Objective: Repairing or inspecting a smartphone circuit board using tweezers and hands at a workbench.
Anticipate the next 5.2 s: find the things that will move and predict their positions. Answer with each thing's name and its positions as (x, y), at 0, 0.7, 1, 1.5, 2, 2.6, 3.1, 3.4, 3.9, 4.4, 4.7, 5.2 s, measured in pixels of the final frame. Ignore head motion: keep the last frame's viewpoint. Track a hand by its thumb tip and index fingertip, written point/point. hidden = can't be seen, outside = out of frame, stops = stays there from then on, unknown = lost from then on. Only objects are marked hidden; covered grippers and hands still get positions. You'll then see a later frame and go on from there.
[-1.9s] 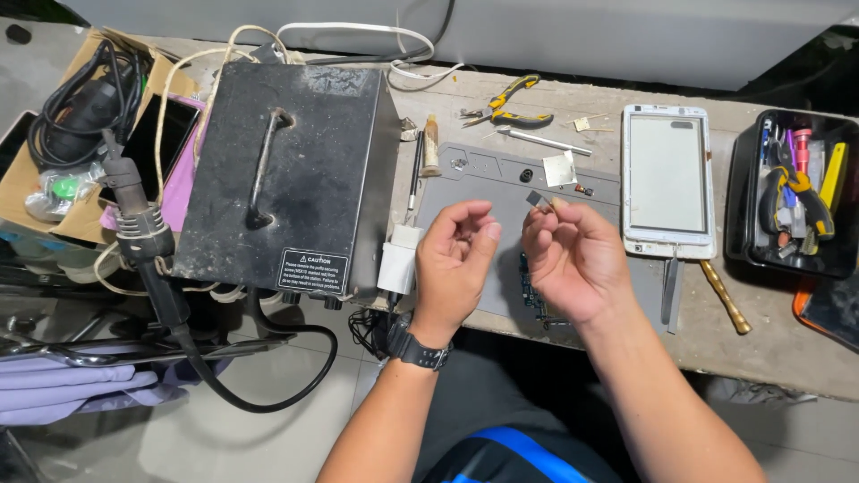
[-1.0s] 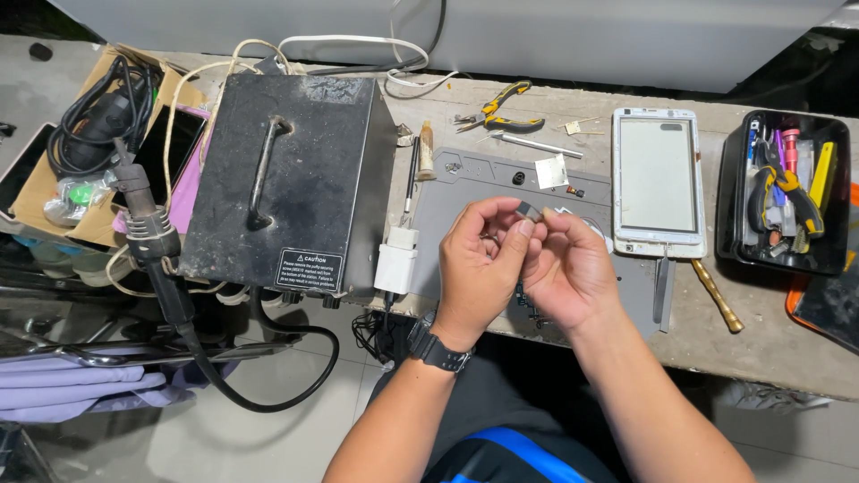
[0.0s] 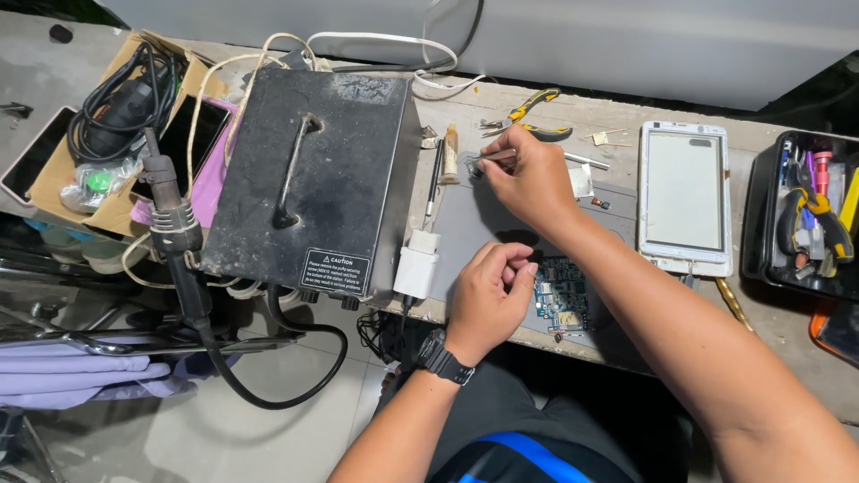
metal tweezers: (498, 156) (502, 152) (497, 157) (586, 182) (675, 337) (644, 328) stops
blue circuit board: (561, 293) (561, 293) (561, 293) (561, 293) (561, 293) (597, 287) (604, 285) stops
left hand: (529, 265)/(528, 255) (531, 267)/(530, 257) (531, 265)/(530, 257) (532, 268)/(533, 257) (536, 270)/(537, 262) (547, 320)/(559, 262) (553, 316)/(559, 258) stops
right hand: (485, 164)/(491, 154) (490, 159)/(496, 147) (485, 167)/(491, 154) (555, 184)/(569, 173) (646, 327)/(664, 323) (612, 325)/(626, 317) (610, 327)/(622, 323) stops

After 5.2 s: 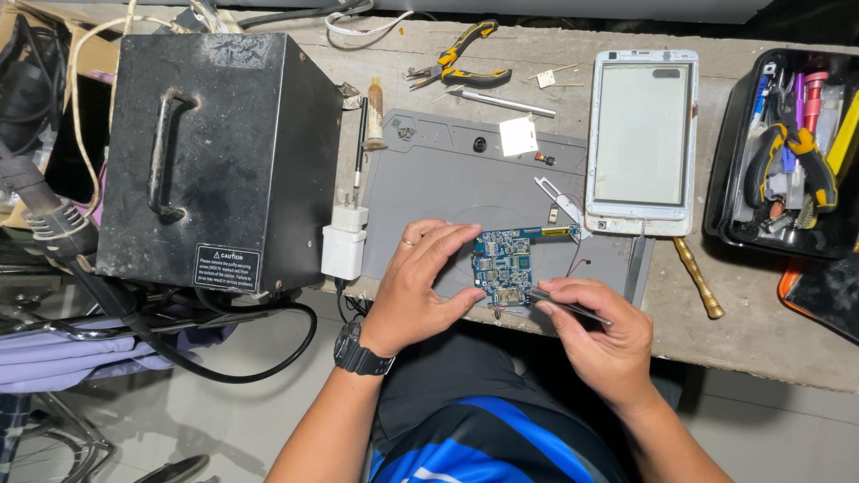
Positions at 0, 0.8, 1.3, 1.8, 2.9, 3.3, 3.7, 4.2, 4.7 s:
metal tweezers: (572, 307) (579, 266) (577, 266) (579, 266) (634, 266) (638, 268) stops
left hand: (483, 289)/(478, 229) (485, 288)/(473, 224) (486, 289)/(472, 220) (482, 280)/(473, 220) (470, 274)/(482, 228) (470, 277)/(484, 231) (467, 278)/(481, 229) (467, 277)/(477, 228) (453, 259)/(458, 226)
right hand: (543, 307)/(552, 297) (543, 260)/(559, 255) (541, 262)/(557, 257) (545, 264)/(562, 254) (608, 257)/(624, 249) (613, 257)/(630, 251) (629, 260)/(644, 255) (628, 261)/(642, 255) (625, 260)/(636, 255)

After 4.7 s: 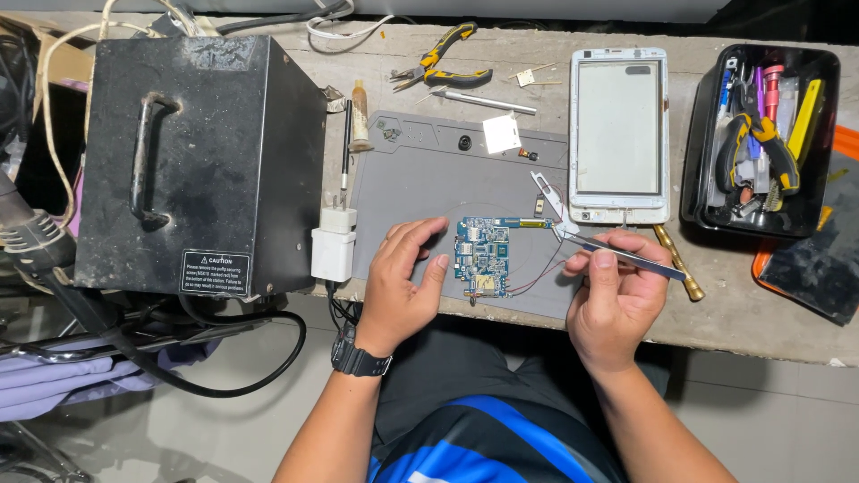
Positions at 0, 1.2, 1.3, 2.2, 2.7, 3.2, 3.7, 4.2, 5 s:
metal tweezers: (627, 256) (609, 258) (599, 267) (565, 294) (563, 294) (566, 290) (554, 286) (559, 294) (554, 289)
left hand: (443, 255)/(446, 222) (462, 265)/(454, 231) (476, 280)/(463, 240) (502, 296)/(512, 295) (503, 301)/(509, 301) (491, 296)/(497, 299) (497, 301)/(498, 292) (498, 292)/(494, 295) (490, 288)/(498, 280)
right hand: (608, 248)/(619, 243) (578, 252)/(589, 250) (566, 260)/(580, 257) (535, 295)/(541, 288) (536, 296)/(540, 288) (539, 293)/(545, 286) (530, 289)/(536, 276) (519, 293)/(522, 282) (524, 297)/(528, 282)

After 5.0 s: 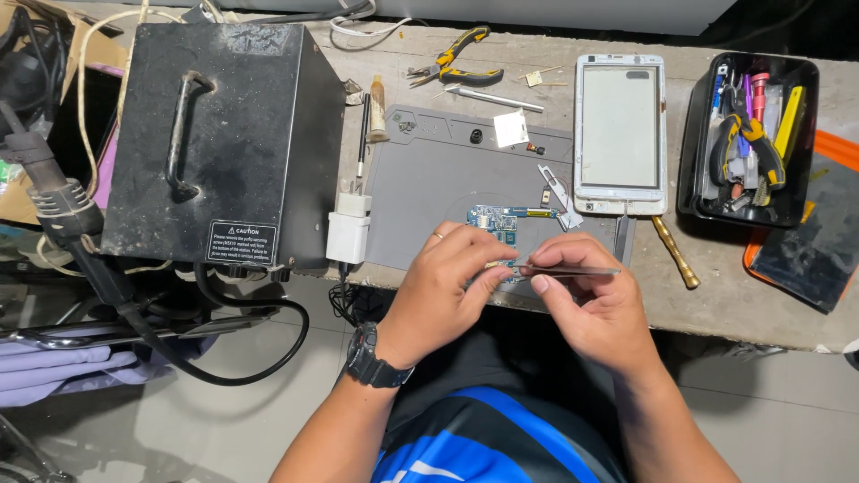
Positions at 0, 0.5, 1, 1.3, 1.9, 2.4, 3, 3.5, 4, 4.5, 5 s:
metal tweezers: (564, 270) (569, 270) (589, 255) (565, 271) (565, 275) (559, 279) (597, 260) (572, 254) stops
left hand: (505, 266)/(512, 259) (514, 272)/(522, 271) (494, 267)/(500, 267) (508, 274)/(512, 272) (499, 270)/(485, 275) (499, 273)/(500, 275) (466, 259)/(473, 260) (458, 250)/(461, 234) (466, 267)/(483, 205) (475, 267)/(479, 207) (474, 264)/(477, 204)
right hand: (535, 278)/(539, 264) (535, 277)/(540, 261) (556, 258)/(568, 243) (532, 281)/(540, 268) (528, 281)/(536, 270) (522, 287)/(528, 277) (555, 264)/(570, 254) (545, 251)/(554, 243) stops

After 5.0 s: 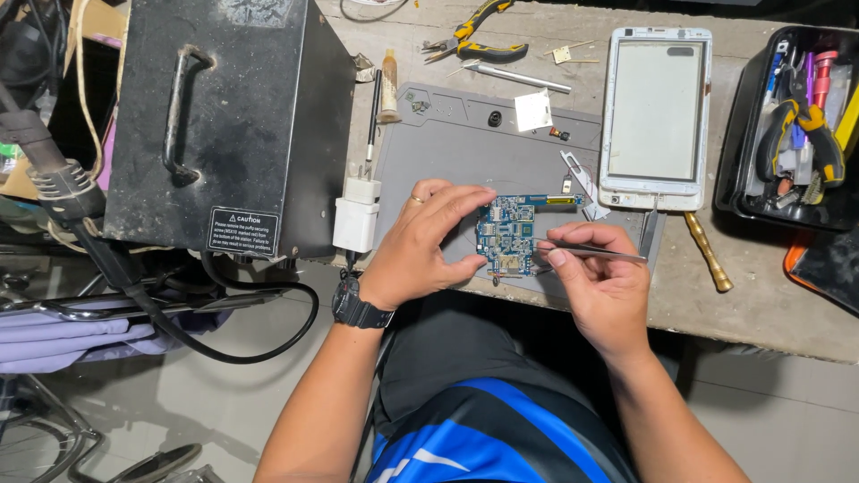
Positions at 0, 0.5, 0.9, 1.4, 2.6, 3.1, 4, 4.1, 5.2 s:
metal tweezers: (592, 251) (592, 252) (589, 251) (591, 250) (555, 209) (569, 213) (574, 227) stops
blue circuit board: (506, 235) (507, 233) (505, 230) (505, 231) (470, 223) (471, 231) (481, 220) (483, 218) (491, 217)
left hand: (487, 258)/(493, 195) (489, 258)/(492, 194) (489, 257)/(492, 193) (489, 257)/(492, 194) (480, 255)/(453, 191) (490, 261)/(455, 201) (493, 258)/(465, 200) stops
right hand: (557, 249)/(570, 237) (556, 251)/(569, 237) (552, 248)/(564, 238) (558, 244)/(568, 234) (518, 213)/(527, 200) (535, 211)/(543, 199) (535, 224)/(546, 217) stops

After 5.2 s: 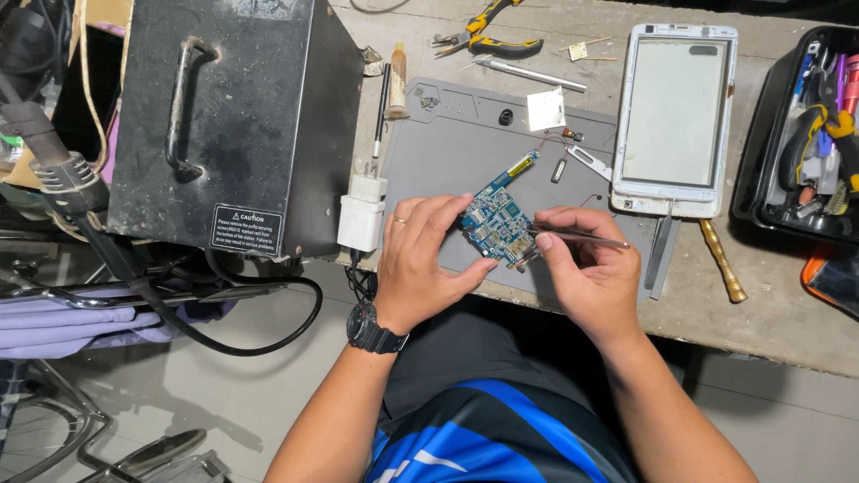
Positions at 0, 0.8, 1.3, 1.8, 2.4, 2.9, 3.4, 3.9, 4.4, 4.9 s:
metal tweezers: (580, 236) (579, 236) (585, 232) (584, 237) (581, 263) (588, 252) (604, 254) (652, 251) (646, 250) (632, 249)
left hand: (494, 258)/(471, 197) (489, 257)/(469, 198) (490, 258)/(470, 199) (490, 257)/(470, 199) (477, 256)/(480, 200) stops
right hand: (539, 234)/(551, 223) (545, 232)/(557, 223) (549, 231)/(562, 220) (559, 225)/(566, 219) (548, 244)/(553, 237) (555, 246)/(562, 236) (567, 245)/(577, 237) (622, 234)/(635, 231) (614, 233)/(628, 228) (599, 234)/(619, 226)

